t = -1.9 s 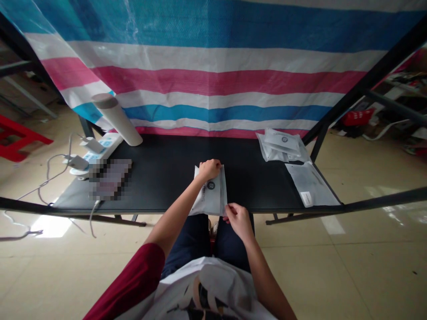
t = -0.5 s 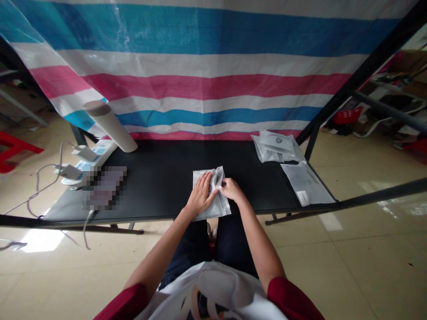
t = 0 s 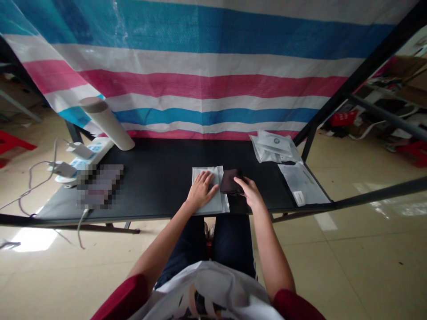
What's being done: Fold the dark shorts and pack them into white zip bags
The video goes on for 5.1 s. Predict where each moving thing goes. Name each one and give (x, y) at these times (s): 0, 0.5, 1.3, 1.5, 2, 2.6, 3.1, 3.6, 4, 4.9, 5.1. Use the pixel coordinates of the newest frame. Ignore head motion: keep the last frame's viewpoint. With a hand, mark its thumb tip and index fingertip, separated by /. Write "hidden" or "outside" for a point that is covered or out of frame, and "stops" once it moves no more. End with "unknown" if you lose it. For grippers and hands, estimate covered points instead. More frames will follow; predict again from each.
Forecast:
dark shorts: (230, 181) (219, 183) (206, 187) (206, 187) (207, 180) (208, 172) (210, 179) (203, 181) stops
left hand: (217, 187)/(214, 175) (201, 193)/(194, 174) (184, 197)/(178, 182) (184, 200)/(183, 189) (188, 191)/(187, 177) (190, 190)/(187, 188) (208, 185)/(201, 170) (175, 187)/(169, 179) (188, 188)/(179, 173) (183, 188)/(174, 174) (183, 187)/(173, 174)
right hand: (234, 179)/(234, 179) (228, 180)/(227, 179) (234, 184)/(232, 177) (235, 185)/(234, 179) (230, 181)/(229, 178) (240, 175)/(235, 178) (220, 180)/(220, 175) (226, 183)/(228, 175) (222, 188)/(228, 173) (236, 180)/(233, 179) (239, 179)/(234, 179)

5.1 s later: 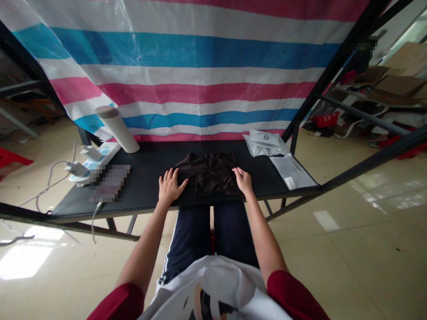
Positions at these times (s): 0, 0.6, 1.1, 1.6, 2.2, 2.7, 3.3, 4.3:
dark shorts: (206, 174) (206, 174) (205, 176) (205, 176) (204, 176) (204, 174) (214, 173) (210, 184)
left hand: (187, 180)/(177, 169) (184, 178)/(173, 170) (175, 177)/(169, 173) (175, 177)/(170, 176) (171, 175)/(168, 175) (175, 177)/(169, 180) (214, 169)/(212, 160) (185, 205)/(195, 194)
right hand: (235, 169)/(232, 170) (240, 167)/(234, 170) (240, 169)/(235, 171) (240, 168)/(234, 172) (238, 169)/(233, 173) (232, 172)/(230, 172) (231, 172)/(229, 172) (239, 199)/(228, 194)

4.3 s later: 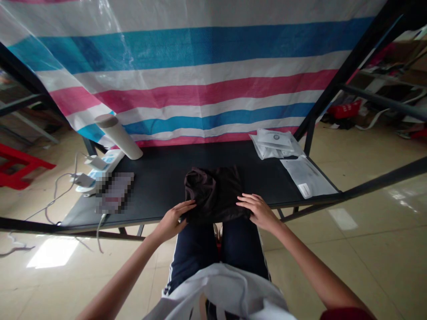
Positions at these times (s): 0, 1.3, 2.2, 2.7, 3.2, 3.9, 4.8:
dark shorts: (213, 194) (214, 183) (217, 191) (217, 190) (216, 190) (216, 190) (217, 186)
left hand: (188, 218)/(198, 206) (195, 187)/(191, 184) (182, 194)/(190, 194) (223, 194)/(223, 181) (206, 198)/(205, 184) (199, 190)/(188, 182) (196, 188)/(193, 185)
right hand: (246, 211)/(234, 204) (232, 180)/(232, 174) (251, 187)/(243, 190) (224, 187)/(221, 176) (225, 195)/(229, 181) (226, 196)/(230, 181) (240, 182)/(241, 179)

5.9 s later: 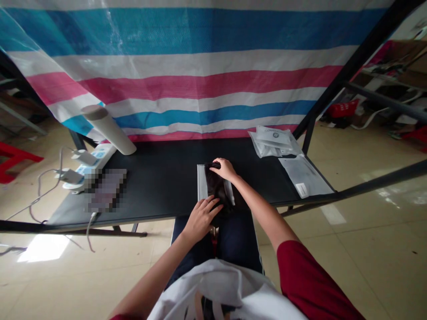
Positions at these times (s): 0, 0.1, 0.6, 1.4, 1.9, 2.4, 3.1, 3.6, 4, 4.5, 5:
white zip bag with round logo: (206, 185) (206, 185) (220, 190) (220, 192) (214, 188) (207, 187) (204, 180) (204, 180) (197, 186) (206, 185) (205, 186)
dark shorts: (218, 188) (218, 187) (221, 184) (220, 175) (220, 172) (222, 177) (225, 186) (224, 188) (221, 190) hidden hidden
left hand: (210, 219)/(223, 206) (210, 218)/(223, 208) (216, 191)/(212, 184) (212, 188)/(206, 179) (227, 197)/(227, 189) (226, 200)/(221, 198) (211, 184)/(213, 188) (215, 186)/(216, 191) (212, 184)/(213, 189) (218, 187)/(217, 192) (223, 207)/(219, 195)
right hand: (211, 169)/(212, 164) (212, 167)/(213, 161) (236, 195)/(230, 192) (218, 177)/(218, 172) (219, 172)/(221, 169) unknown

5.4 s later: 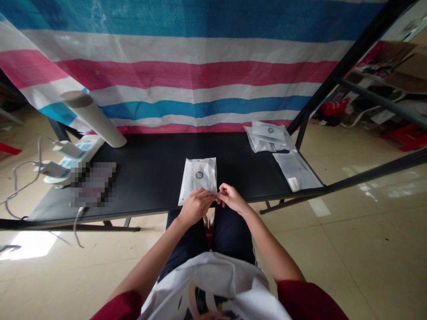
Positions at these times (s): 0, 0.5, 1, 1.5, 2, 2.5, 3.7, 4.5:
white zip bag with round logo: (199, 180) (201, 184) (215, 186) (273, 171) (269, 171) stops
white zip bag with label: (297, 172) (297, 172) (297, 172) (297, 172) (296, 169) (291, 149) (196, 187) (195, 183)
left hand: (213, 200)/(217, 201) (217, 204)/(221, 205) (208, 202)/(204, 187) (187, 197)/(186, 188) (182, 195)/(180, 186) (181, 192)/(179, 185) (207, 163)/(208, 164) (200, 159)/(197, 151)
right hand: (214, 194)/(222, 194) (213, 162)/(220, 163) (228, 183)/(228, 185) (290, 165)/(295, 160) (287, 169)/(308, 165) (291, 144)/(302, 141) (207, 163)/(208, 168) (214, 191)/(213, 187)

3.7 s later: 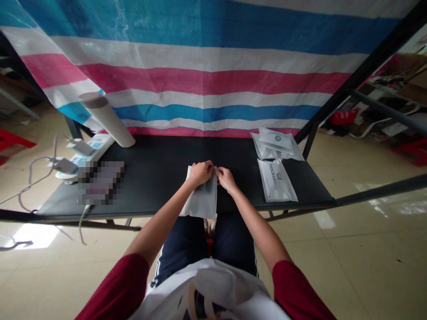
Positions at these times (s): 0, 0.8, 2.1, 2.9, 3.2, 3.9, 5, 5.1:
dark shorts: hidden hidden (227, 183) (211, 179) (210, 181) (211, 177) (212, 174) (214, 178)
left hand: (213, 168)/(213, 168) (207, 164)/(203, 156) (207, 187)/(205, 173) (200, 185)/(190, 167) (191, 185)/(185, 173) (189, 185)/(191, 174) (214, 181)/(209, 169) (199, 179)/(196, 167)
right hand: (213, 167)/(214, 173) (219, 197)/(218, 193) (231, 179)/(231, 183) (229, 179)/(227, 172) (232, 176)/(228, 170) (230, 176)/(231, 171) (221, 184)/(222, 172) (223, 185)/(224, 173)

